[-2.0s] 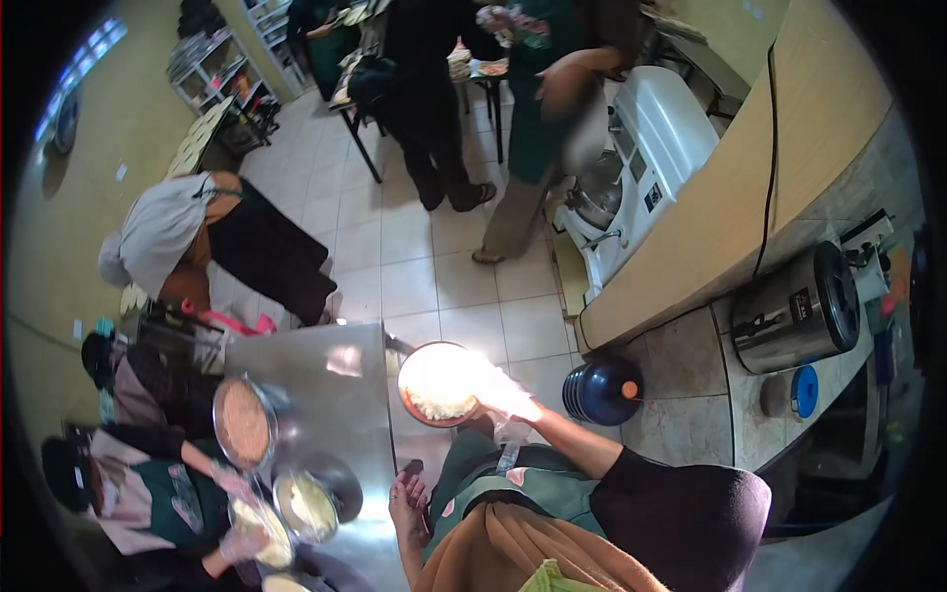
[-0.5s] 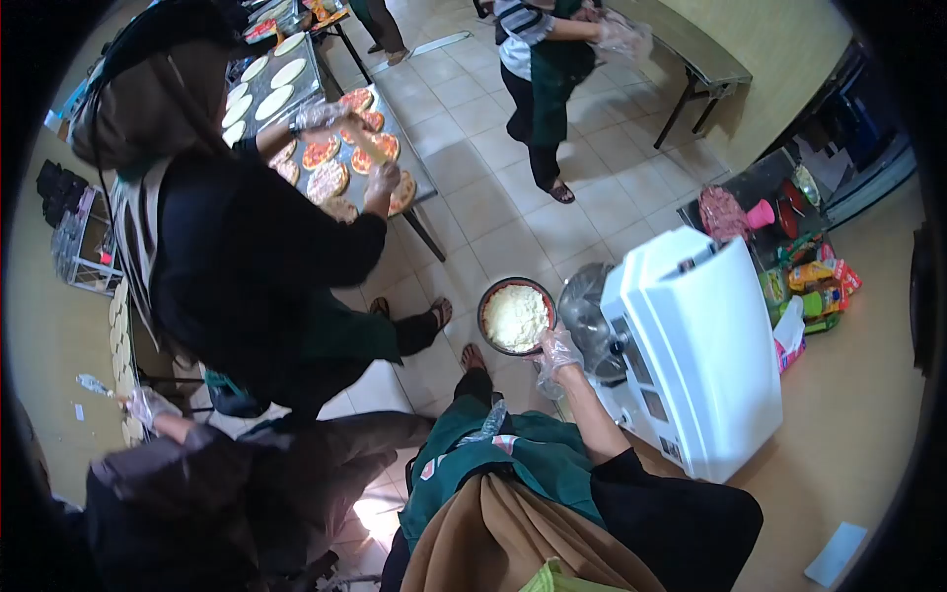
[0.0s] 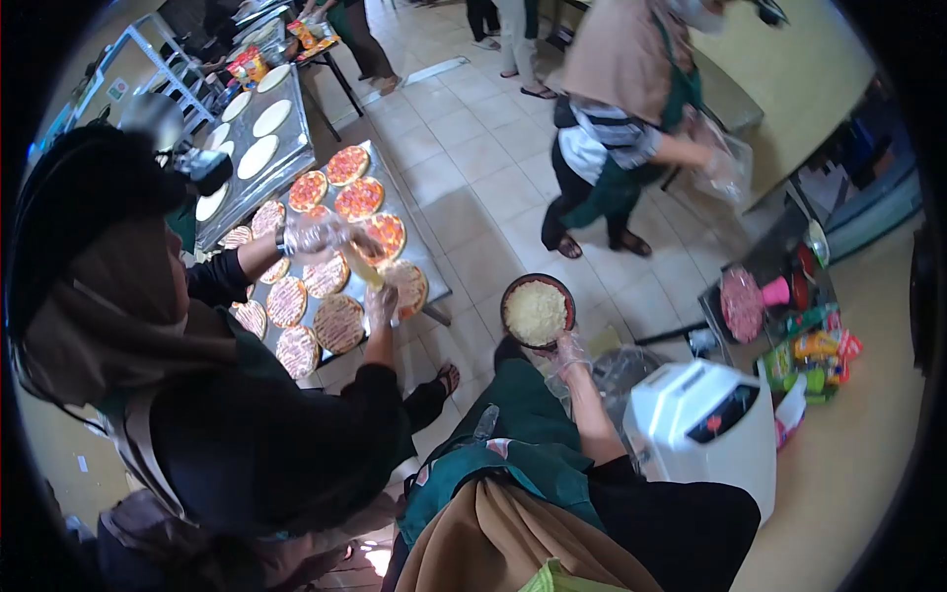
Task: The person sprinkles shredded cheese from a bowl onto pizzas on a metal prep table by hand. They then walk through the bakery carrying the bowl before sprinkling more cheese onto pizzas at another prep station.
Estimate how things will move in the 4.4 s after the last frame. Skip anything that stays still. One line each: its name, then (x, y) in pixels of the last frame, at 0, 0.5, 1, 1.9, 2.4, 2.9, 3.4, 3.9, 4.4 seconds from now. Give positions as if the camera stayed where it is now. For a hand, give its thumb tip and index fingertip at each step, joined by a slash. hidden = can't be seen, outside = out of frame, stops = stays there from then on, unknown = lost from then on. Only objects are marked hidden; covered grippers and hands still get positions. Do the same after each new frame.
black and red bowl of shredded cheese: (537, 312) (500, 156) (473, 63) outside outside outside outside outside outside
left hand: (407, 398)/(404, 392) (398, 294)/(384, 287) (409, 213)/(411, 227) outside/(393, 0) outside outside outside outside outside
right hand: (554, 327)/(556, 316) (518, 160)/(519, 153) (486, 63)/(483, 63) outside outside outside outside outside outside

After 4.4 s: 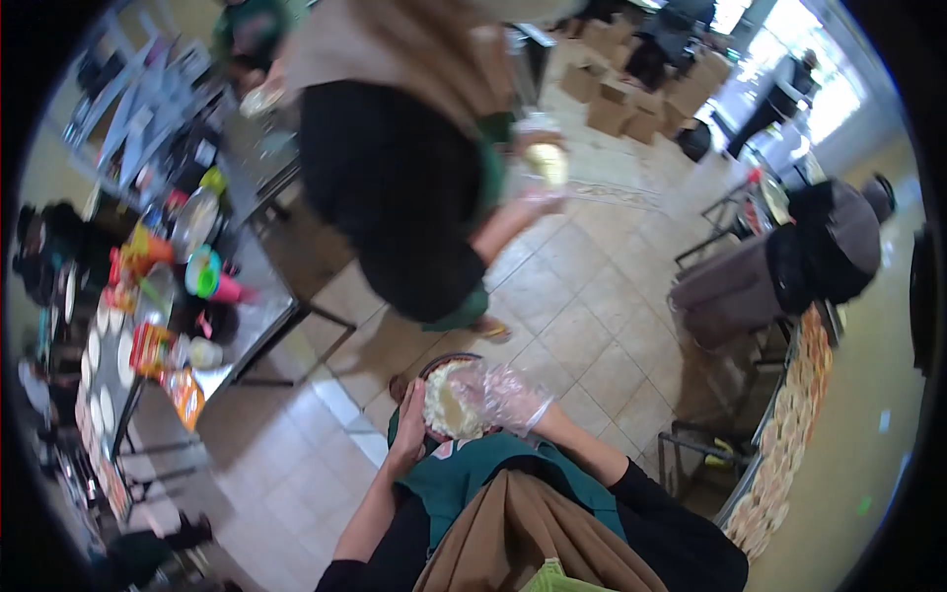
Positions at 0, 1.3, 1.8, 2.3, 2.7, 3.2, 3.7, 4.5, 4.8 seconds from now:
black and red bowl of shredded cheese: (457, 398) (338, 158) (340, 108) (314, 109) (315, 107) (323, 101) (329, 87) (341, 89) (342, 85)
left hand: (416, 383)/(433, 378) (301, 160)/(319, 162) (312, 109)/(325, 113) (284, 111)/(299, 117) (287, 111)/(302, 116) (297, 106)/(310, 112) (307, 93)/(316, 97) (316, 96)/(327, 98) (317, 93)/(328, 95)
right hand: (463, 396)/(455, 381) (329, 150)/(329, 140) (322, 76)/(323, 84) (368, 64)/(369, 66) (351, 64)/(348, 69) (356, 65)/(354, 67) (327, 61)/(328, 64) (339, 65)/(334, 68) (329, 59)/(327, 65)

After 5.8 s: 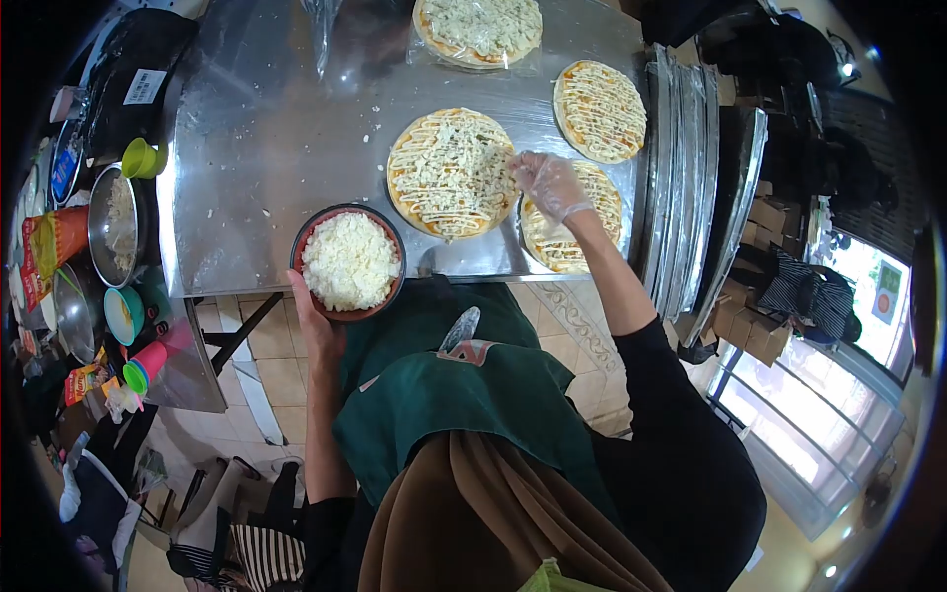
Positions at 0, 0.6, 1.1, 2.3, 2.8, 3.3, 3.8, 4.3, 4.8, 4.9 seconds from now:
black and red bowl of shredded cheese: (348, 262) (374, 264) (396, 251) (338, 271) (343, 274) (348, 275) (365, 258) (354, 264) stops
left hand: (288, 273)/(318, 248) (312, 265)/(344, 246) (334, 256)/(356, 235) (282, 290)/(309, 264) (283, 291)/(311, 266) (289, 291)/(315, 267) (307, 266)/(335, 244) (297, 276)/(322, 254) (291, 282)/(316, 259) (292, 282)/(316, 260)
right hand: (521, 171)/(512, 170) (469, 228)/(478, 217) (394, 279)/(396, 236) (431, 195)/(426, 188) (443, 210)/(430, 202) (419, 181)/(413, 172) (377, 269)/(369, 257) (422, 184)/(419, 175) (449, 160)/(446, 158) (447, 150)/(441, 147)

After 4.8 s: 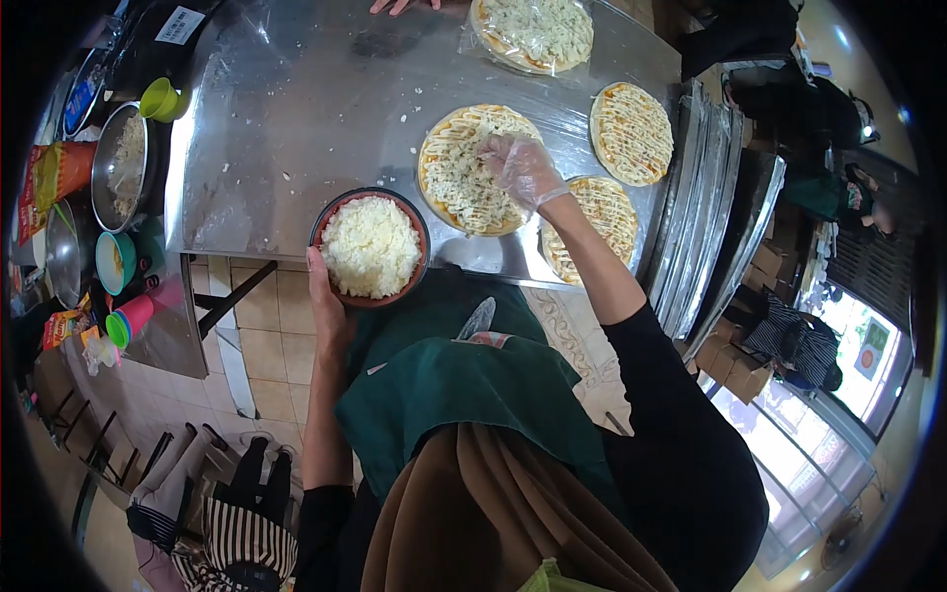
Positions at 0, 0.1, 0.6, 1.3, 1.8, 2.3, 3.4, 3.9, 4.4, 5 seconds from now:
black and red bowl of shredded cheese: (368, 247) (370, 248) (369, 248) (380, 233) (394, 226) (386, 225) (399, 218) (398, 219) (377, 222) (366, 234)
left hand: (308, 252)/(335, 232) (309, 251)/(334, 234) (307, 252)/(333, 234) (314, 235)/(344, 216) (335, 225)/(359, 213) (327, 225)/(354, 208) (344, 219)/(371, 200) (340, 220)/(373, 200) (317, 226)/(346, 204) (305, 242)/(332, 222)
right hand: (487, 155)/(483, 152) (487, 145)/(480, 141) (477, 121)/(465, 114) (409, 200)/(405, 184) (399, 247)/(391, 228) (445, 162)/(440, 157) (412, 245)/(415, 225) (408, 232)/(404, 225) (492, 155)/(488, 150) (534, 124)/(524, 123)

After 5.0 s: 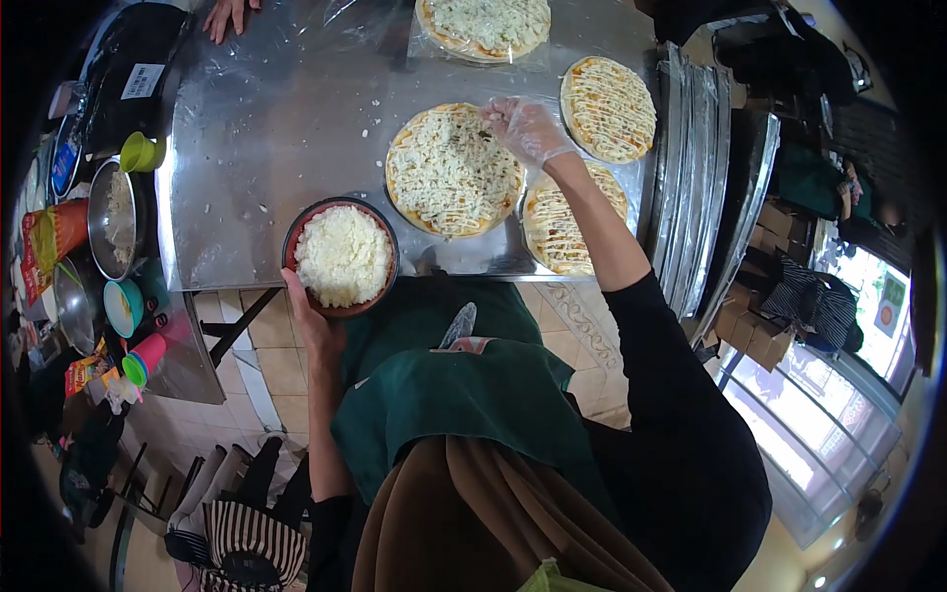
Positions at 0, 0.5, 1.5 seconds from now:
right hand: (495, 117)/(485, 118) (522, 162)/(515, 159) (488, 160)/(473, 154)

